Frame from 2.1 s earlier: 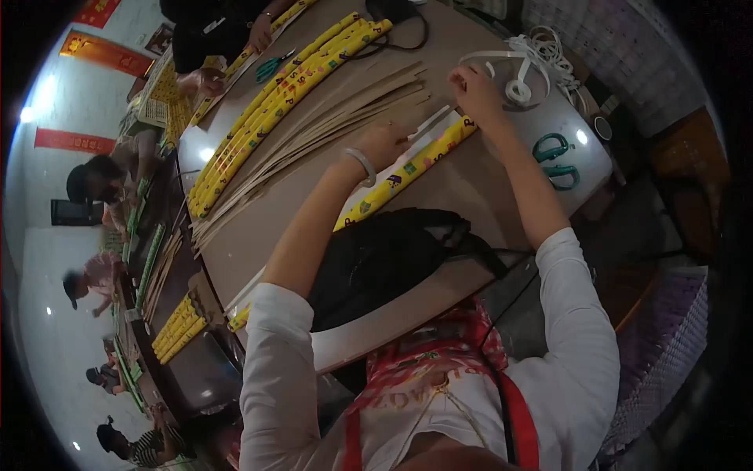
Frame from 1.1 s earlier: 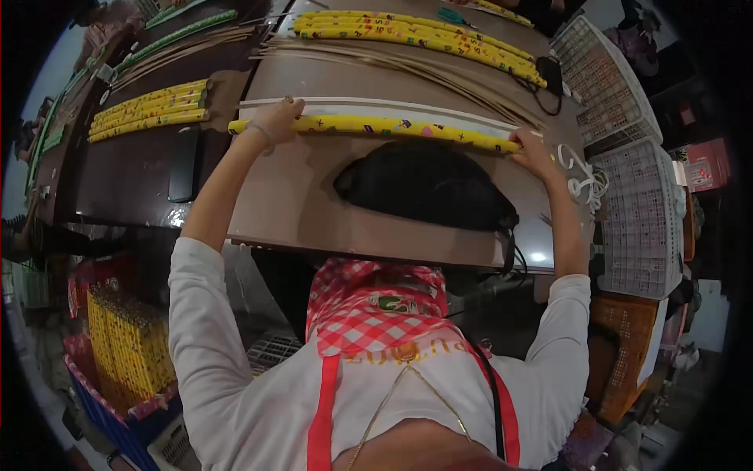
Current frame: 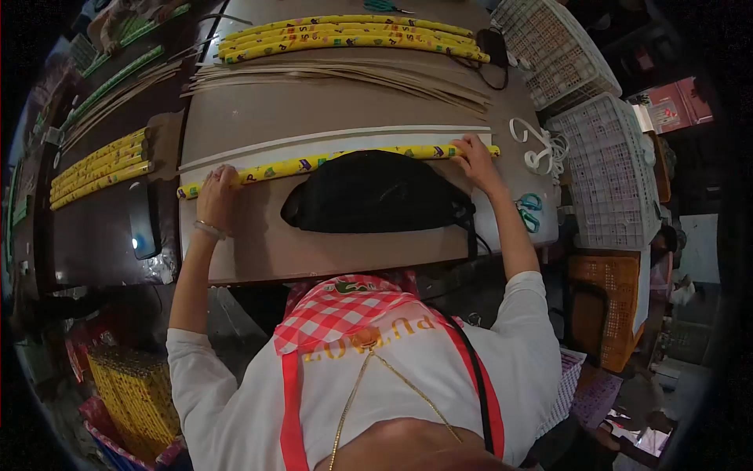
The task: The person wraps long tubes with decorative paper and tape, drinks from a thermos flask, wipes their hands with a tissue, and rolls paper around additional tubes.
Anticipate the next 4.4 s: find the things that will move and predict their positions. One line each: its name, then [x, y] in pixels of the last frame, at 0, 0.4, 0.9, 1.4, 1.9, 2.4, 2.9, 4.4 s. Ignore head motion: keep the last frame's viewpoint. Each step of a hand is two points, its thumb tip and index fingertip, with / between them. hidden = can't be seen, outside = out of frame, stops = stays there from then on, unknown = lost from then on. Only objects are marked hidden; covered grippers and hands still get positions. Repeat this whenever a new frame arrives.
yellow patterned paper-wrapped tube: [341, 158] [332, 157] [320, 161] [340, 154] [371, 148] [372, 143] [373, 139] [366, 144]
left hand: [236, 186]/[231, 169] [234, 183]/[231, 166] [236, 190]/[226, 176] [236, 184]/[232, 169] [236, 181]/[230, 163] [233, 171]/[229, 149] [233, 163]/[236, 147] [248, 153]/[247, 134]
right hand: [456, 159]/[456, 145] [459, 158]/[456, 143] [461, 158]/[461, 143] [461, 159]/[462, 141] [456, 157]/[458, 145] [449, 148]/[448, 138] [455, 150]/[453, 134] [472, 154]/[475, 139]

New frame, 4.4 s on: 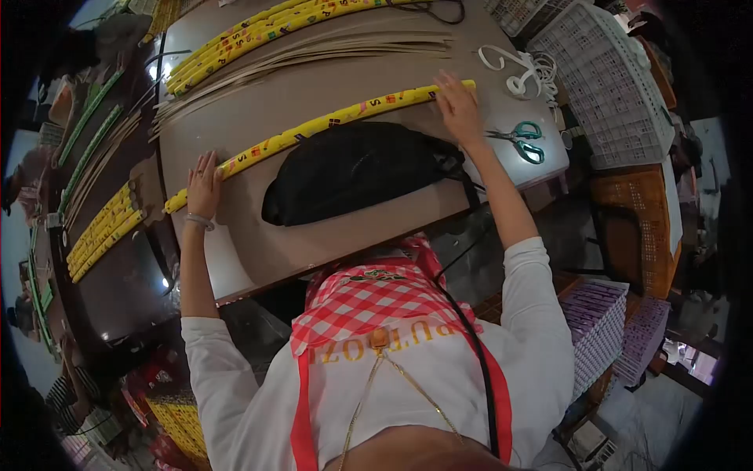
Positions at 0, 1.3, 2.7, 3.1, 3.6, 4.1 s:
yellow patterned paper-wrapped tube: [324, 122] hidden [307, 124] [302, 125] [298, 127] [295, 128]
teal-handled scissors: [519, 139] [523, 125] [504, 101] stops
right hand: [441, 96]/[439, 79] [517, 137]/[532, 124] [398, 87]/[398, 79] [449, 78]/[451, 63] [380, 108]/[362, 98] [368, 112]/[344, 93]

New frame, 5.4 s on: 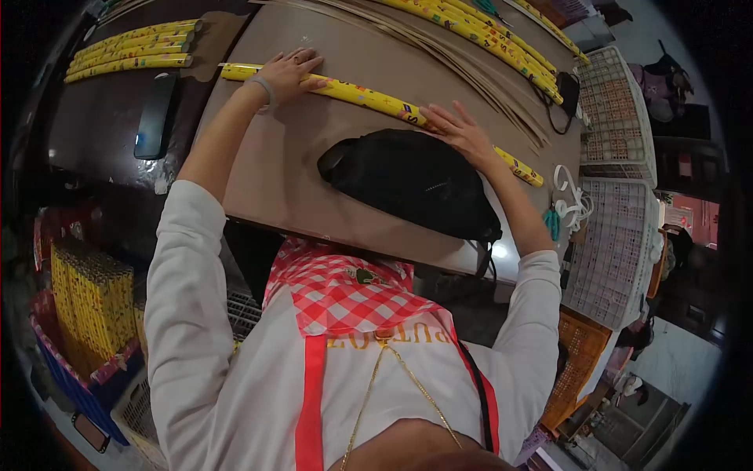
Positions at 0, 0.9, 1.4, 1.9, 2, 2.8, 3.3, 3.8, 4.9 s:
yellow patterned paper-wrapped tube: [394, 107] [383, 104] [358, 94] [358, 97] [352, 95] [399, 110] [386, 105] [406, 110] [387, 98]
left hand: [320, 83]/[318, 57] [324, 84]/[318, 58] [323, 98]/[318, 57] [338, 96]/[325, 55] [305, 85]/[288, 48] [231, 64]/[229, 69] [215, 67]/[215, 72] [207, 60]/[213, 68] [212, 63]/[210, 63]
right hand: [440, 137]/[418, 122] [389, 119]/[368, 91] [356, 113]/[331, 93] [355, 106]/[353, 54] [355, 108]/[352, 56] [355, 110]/[344, 71] [485, 153]/[497, 113] [528, 178]/[534, 160] [533, 172]/[519, 168]

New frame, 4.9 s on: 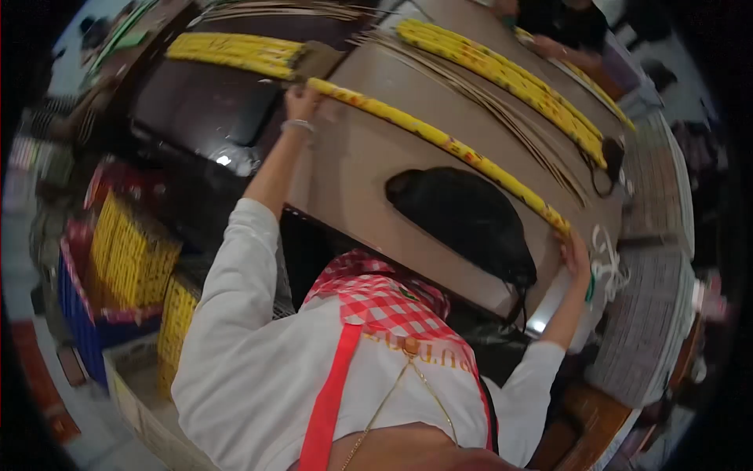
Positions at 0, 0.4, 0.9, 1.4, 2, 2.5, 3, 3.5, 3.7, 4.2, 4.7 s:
yellow patterned paper-wrapped tube: [449, 144] [437, 109] [307, 32] [251, 33] hidden hidden hidden hidden hidden hidden hidden
black and steel thermos flask: hidden hidden hidden hidden hidden [589, 336] [609, 366] [524, 318] [415, 255] [288, 289] [316, 285]
left hand: [311, 84]/[308, 84] [337, 133]/[324, 115] [336, 134]/[322, 115] [335, 134]/[321, 115] [338, 136]/[327, 116] [322, 129]/[318, 111] [400, 149]/[410, 124] [499, 351]/[545, 291] [420, 275]/[405, 214] [314, 310]/[320, 252] [326, 315]/[343, 260]
right hand: [571, 227]/[560, 225] [580, 213]/[570, 206] [416, 52]/[408, 54] [318, 40]/[317, 41] [575, 166]/[574, 159] [582, 331]/[595, 331] [606, 359]/[620, 366] [543, 349]/[584, 314] [436, 265]/[450, 212] [316, 304]/[263, 284] [359, 293]/[318, 299]

